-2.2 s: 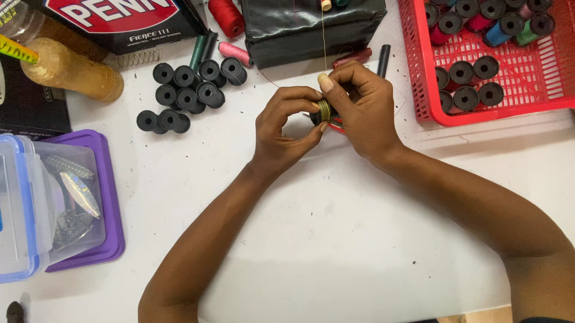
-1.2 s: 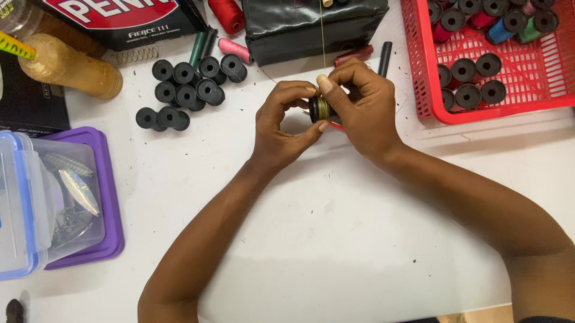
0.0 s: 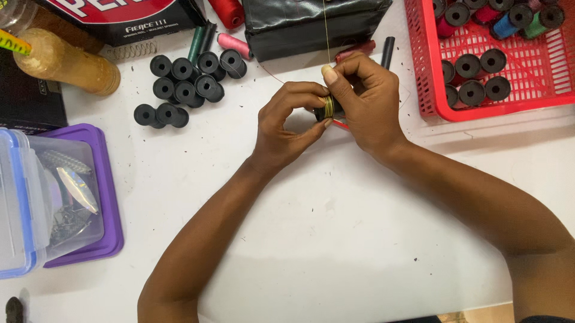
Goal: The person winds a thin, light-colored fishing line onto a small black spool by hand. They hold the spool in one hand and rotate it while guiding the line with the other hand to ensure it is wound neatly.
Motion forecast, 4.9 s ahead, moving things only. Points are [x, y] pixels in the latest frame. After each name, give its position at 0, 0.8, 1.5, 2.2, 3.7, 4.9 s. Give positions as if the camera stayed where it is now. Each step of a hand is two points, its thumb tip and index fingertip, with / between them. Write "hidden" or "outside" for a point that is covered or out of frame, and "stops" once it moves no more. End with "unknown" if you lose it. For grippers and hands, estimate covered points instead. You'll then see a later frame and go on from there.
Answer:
left hand: [330, 116]/[323, 103] [330, 116]/[319, 96] [334, 118]/[321, 97] [330, 116]/[319, 89] [328, 112]/[320, 109] [329, 116]/[315, 101]

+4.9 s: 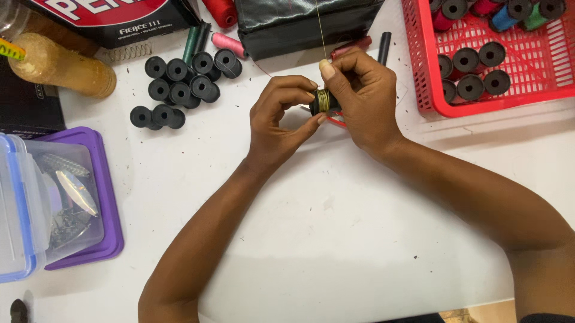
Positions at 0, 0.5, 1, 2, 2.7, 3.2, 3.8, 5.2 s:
small black spool wound with yellowish line: [323, 100] [323, 100] [323, 100] [322, 100] [321, 99] [318, 97] [321, 103] [281, 64]
left hand: [324, 114]/[309, 100] [323, 109]/[313, 101] [324, 113]/[311, 97] [325, 113]/[309, 91] [324, 111]/[311, 88] [322, 109]/[308, 85] [322, 115]/[313, 98] [282, 68]/[276, 45]
right hand: [325, 65]/[331, 82] [322, 66]/[329, 81] [325, 64]/[332, 81] [325, 65]/[330, 82] [323, 68]/[329, 84] [322, 69]/[326, 80] [321, 59]/[327, 73] [301, 103]/[303, 104]

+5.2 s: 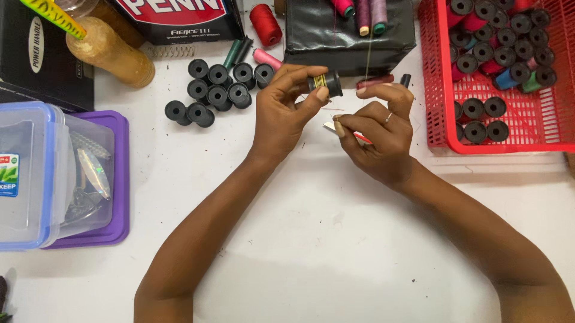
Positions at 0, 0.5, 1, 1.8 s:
small black spool wound with yellowish line: [324, 85] [338, 98] [354, 115] [339, 87]
thin light-colored fishing line: [367, 68] [373, 69] [382, 59] [365, 68]
left hand: [325, 89]/[322, 68] [339, 104]/[335, 83] [351, 117]/[359, 93] [336, 98]/[335, 71]
right hand: [337, 121]/[337, 123] [350, 112]/[351, 111] [361, 87]/[366, 90] [338, 104]/[343, 112]

